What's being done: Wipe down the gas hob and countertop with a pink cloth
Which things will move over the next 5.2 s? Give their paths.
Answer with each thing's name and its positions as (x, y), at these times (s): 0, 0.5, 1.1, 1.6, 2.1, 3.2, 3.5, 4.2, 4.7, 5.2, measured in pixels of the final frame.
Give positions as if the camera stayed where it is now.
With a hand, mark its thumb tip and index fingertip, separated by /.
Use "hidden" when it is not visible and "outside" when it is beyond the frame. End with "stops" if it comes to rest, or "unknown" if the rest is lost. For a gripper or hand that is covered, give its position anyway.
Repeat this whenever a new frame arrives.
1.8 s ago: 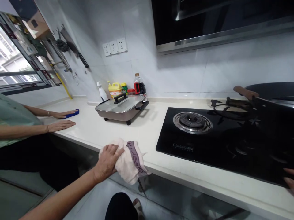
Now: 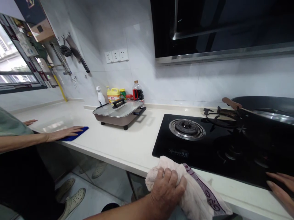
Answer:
pink cloth with purple band: (188, 189) (195, 189) (206, 190) (205, 190) (200, 188) (187, 184) (164, 184) (165, 178) (186, 170) (159, 165)
left hand: (179, 186)/(182, 178) (190, 191)/(192, 181) (206, 196)/(207, 186) (195, 210)/(198, 185) (191, 211)/(191, 174) (169, 162)/(169, 156) (173, 163)/(170, 153) unknown

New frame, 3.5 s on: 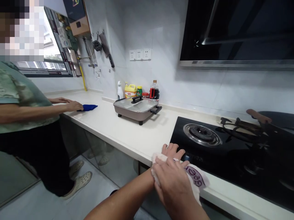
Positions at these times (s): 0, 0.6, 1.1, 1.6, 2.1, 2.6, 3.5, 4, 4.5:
pink cloth with purple band: (184, 177) (184, 172) (200, 172) (174, 161) (213, 182) (282, 214) outside outside outside
right hand: (157, 173)/(153, 168) (179, 156)/(180, 148) (156, 145)/(149, 135) (162, 171)/(167, 153) (207, 195)/(208, 179) (255, 219)/(259, 198) outside/(293, 205) outside (293, 201)/(282, 185)

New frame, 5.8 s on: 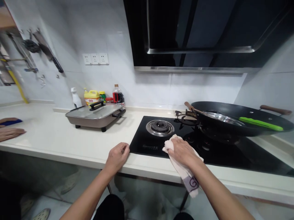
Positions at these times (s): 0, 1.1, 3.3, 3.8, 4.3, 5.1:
pink cloth with purple band: (184, 163) (168, 154) hidden (217, 191) (210, 185) (198, 175)
left hand: (127, 147)/(129, 150) (135, 150)/(136, 147) unknown
right hand: (170, 149)/(171, 142) (155, 151)/(161, 144) unknown

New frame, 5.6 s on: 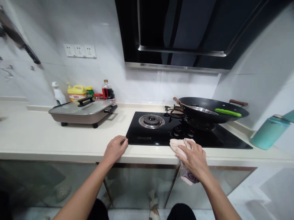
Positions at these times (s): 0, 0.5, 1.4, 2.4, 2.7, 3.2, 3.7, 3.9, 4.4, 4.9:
pink cloth with purple band: (186, 157) (186, 157) (183, 157) (140, 156) (145, 157) (148, 155) (141, 172) (136, 168) (137, 152) (138, 147)
left hand: (127, 140)/(128, 141) (126, 140)/(128, 142) (126, 140)/(128, 142) (124, 141)/(126, 144) (124, 141)/(126, 144) (137, 151)/(134, 145) (129, 161)/(125, 159) (120, 155)/(117, 154) (138, 128)/(138, 125) (131, 151)/(128, 143)
right hand: (178, 153)/(177, 146) (179, 155)/(177, 148) (180, 155)/(177, 149) (144, 165)/(138, 151) (150, 155)/(147, 146) (156, 150)/(160, 138) (152, 161)/(152, 154) (148, 158)/(148, 153) (155, 141)/(156, 135) (157, 145)/(157, 140)

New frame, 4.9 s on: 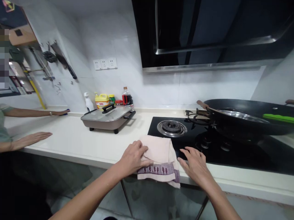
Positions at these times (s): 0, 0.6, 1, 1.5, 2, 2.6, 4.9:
pink cloth with purple band: (159, 159) (158, 159) (158, 160) (160, 161) (161, 161) (175, 160) (105, 165)
left hand: (151, 162)/(147, 152) (144, 157)/(147, 153) (144, 158)/(148, 155) (162, 170)/(162, 172) (173, 167)/(170, 150) (185, 160)/(181, 143) (112, 175)/(108, 159)
right hand: (181, 158)/(180, 151) (181, 158)/(180, 151) (181, 158)/(181, 151) (181, 158)/(180, 151) (184, 155)/(180, 150) (189, 153)/(187, 152) unknown

